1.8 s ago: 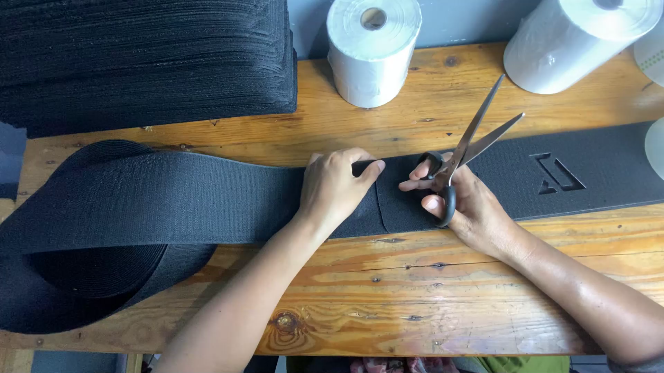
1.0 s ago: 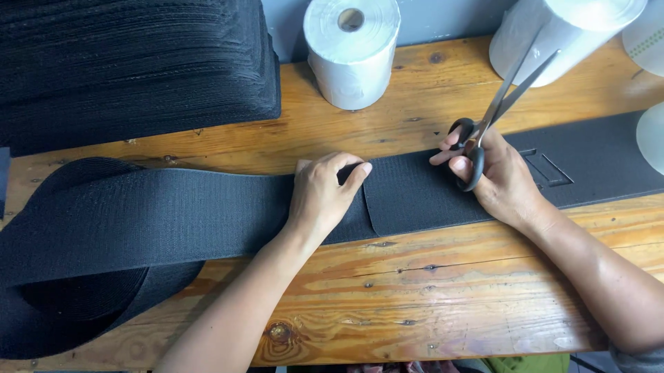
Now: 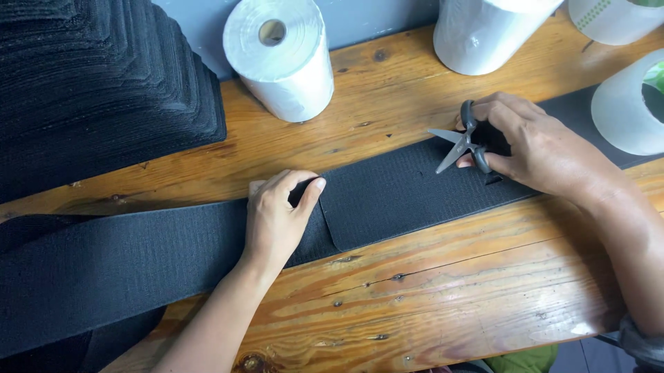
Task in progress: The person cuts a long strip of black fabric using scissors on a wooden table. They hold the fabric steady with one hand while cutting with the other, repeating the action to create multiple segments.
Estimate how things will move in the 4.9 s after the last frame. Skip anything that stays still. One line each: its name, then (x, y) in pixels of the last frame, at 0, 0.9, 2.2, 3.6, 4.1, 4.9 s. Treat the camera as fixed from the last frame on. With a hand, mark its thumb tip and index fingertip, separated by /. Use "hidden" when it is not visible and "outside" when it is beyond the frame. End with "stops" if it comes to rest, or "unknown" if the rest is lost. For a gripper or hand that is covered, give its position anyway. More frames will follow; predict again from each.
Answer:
black-handled scissors: (466, 140) (481, 162) (402, 96) stops
left hand: (320, 182)/(318, 182) (322, 182)/(320, 183) (322, 184)/(318, 183) (308, 179)/(305, 182) stops
right hand: (469, 163)/(466, 122) (508, 185)/(496, 127) (528, 215)/(493, 123) (524, 198)/(479, 133) (576, 179)/(515, 108) (574, 176)/(512, 115)

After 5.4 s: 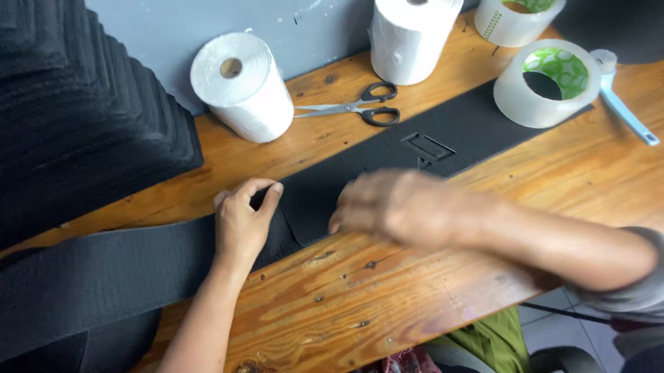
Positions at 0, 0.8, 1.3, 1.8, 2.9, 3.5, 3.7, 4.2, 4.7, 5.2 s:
right hand: (354, 237)/(340, 227) (326, 217)/(328, 220) (321, 211)/(324, 215) (318, 212)/(322, 216) (321, 214)/(295, 192) (320, 214)/(294, 192) (320, 214)/(293, 192) (321, 215)/(295, 193) (323, 217)/(296, 194) (383, 124)/(361, 105)

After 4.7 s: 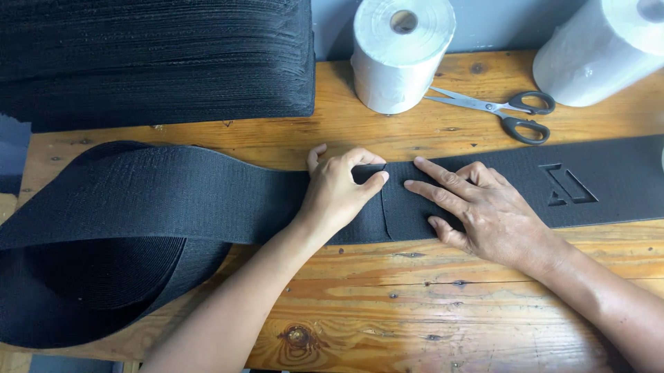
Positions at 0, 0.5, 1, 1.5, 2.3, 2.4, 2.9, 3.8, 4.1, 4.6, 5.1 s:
black-handled scissors: (492, 108) (493, 107) (509, 105) (511, 112) (525, 118) (543, 112) (466, 228) (461, 313) (457, 321) (463, 319) (450, 305)
left hand: (385, 174)/(382, 163) (383, 174)/(381, 167) (383, 173)/(381, 168) (386, 177)/(383, 171) (402, 186)/(398, 180) (402, 185)/(398, 180) (404, 182)/(401, 176) (408, 182)/(404, 180) (409, 180)/(405, 179) (407, 180)/(413, 173) (408, 179)/(415, 172)
right hand: (430, 217)/(410, 184) (530, 141)/(514, 111) (535, 137)/(546, 112) (539, 142)/(552, 119) (557, 139)/(569, 118) (578, 138)/(587, 115) (489, 274)/(438, 270) (486, 349)/outside (488, 359)/outside (493, 351)/(444, 359) (469, 330)/(430, 340)

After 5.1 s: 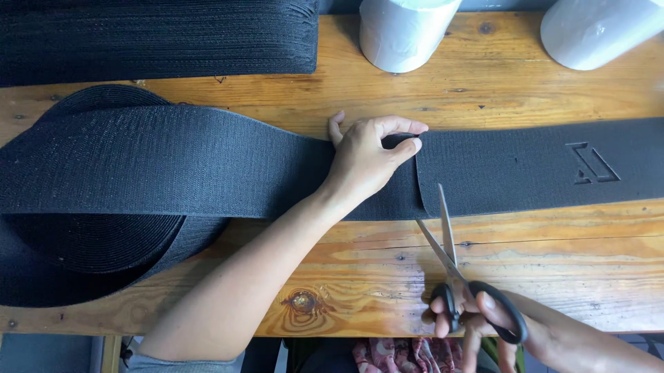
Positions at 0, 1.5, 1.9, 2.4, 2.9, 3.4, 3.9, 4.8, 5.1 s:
black-handled scissors: (453, 270) (433, 242) (430, 242) (427, 243) stops
right hand: (475, 292)/(433, 305) (450, 272)/(421, 288) (446, 266)/(419, 287) (442, 270)/(419, 287) (440, 272)/(415, 286) (443, 270)/(410, 286) (441, 267)/(412, 289) (442, 275)/(416, 294) (440, 276)/(418, 295)

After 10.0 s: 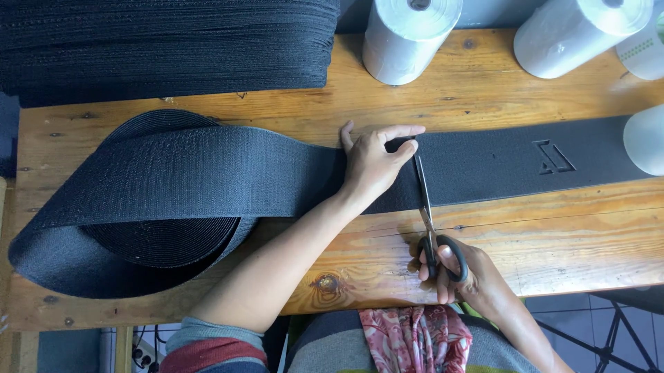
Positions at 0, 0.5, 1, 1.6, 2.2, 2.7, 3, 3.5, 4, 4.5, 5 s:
right hand: (441, 245)/(421, 262) (443, 241)/(420, 261) (440, 243)/(420, 261) (443, 239)/(422, 259) (442, 240)/(421, 260) (443, 237)/(420, 258) (442, 238)/(420, 257) (441, 240)/(429, 274) (444, 237)/(420, 257) stops

